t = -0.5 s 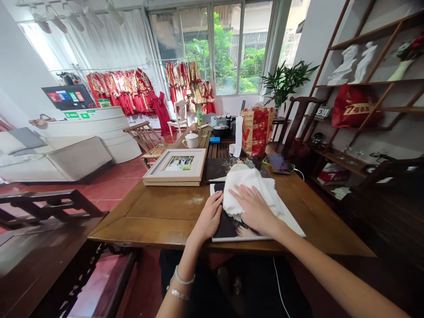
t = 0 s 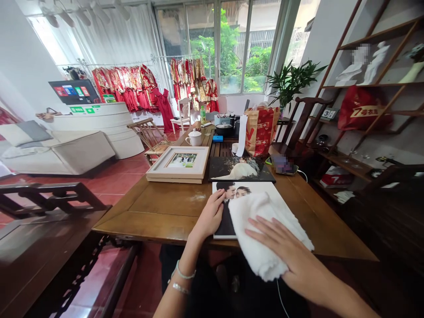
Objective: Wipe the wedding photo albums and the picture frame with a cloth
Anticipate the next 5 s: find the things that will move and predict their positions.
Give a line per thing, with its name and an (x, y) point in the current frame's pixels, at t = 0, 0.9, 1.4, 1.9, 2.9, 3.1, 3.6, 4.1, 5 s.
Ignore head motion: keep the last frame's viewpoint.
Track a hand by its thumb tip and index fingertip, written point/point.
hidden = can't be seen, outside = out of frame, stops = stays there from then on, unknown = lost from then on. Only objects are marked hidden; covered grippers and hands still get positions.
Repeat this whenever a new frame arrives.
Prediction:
white cloth: (268, 231) (260, 233) (273, 188) (252, 213) (280, 198) (289, 220) (252, 232) (256, 212) (232, 179)
right hand: (283, 262)/(245, 232) (277, 263)/(237, 231) (279, 204)/(258, 187) (262, 239)/(232, 213) (293, 222)/(264, 198) (298, 251)/(263, 216) (240, 261)/(226, 222) (247, 236)/(233, 206) (220, 186)/(217, 186)

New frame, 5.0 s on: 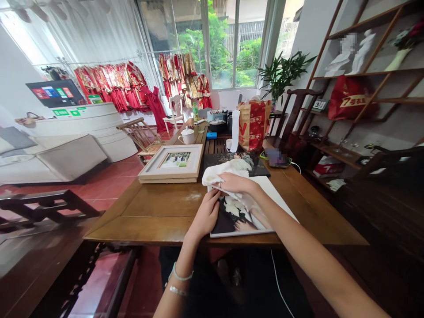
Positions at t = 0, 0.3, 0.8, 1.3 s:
white cloth: (227, 177) (244, 180) (256, 191) (264, 218)
right hand: (215, 185)/(212, 185) (245, 191)/(231, 179) (252, 211)/(237, 189) (267, 248)/(240, 212)

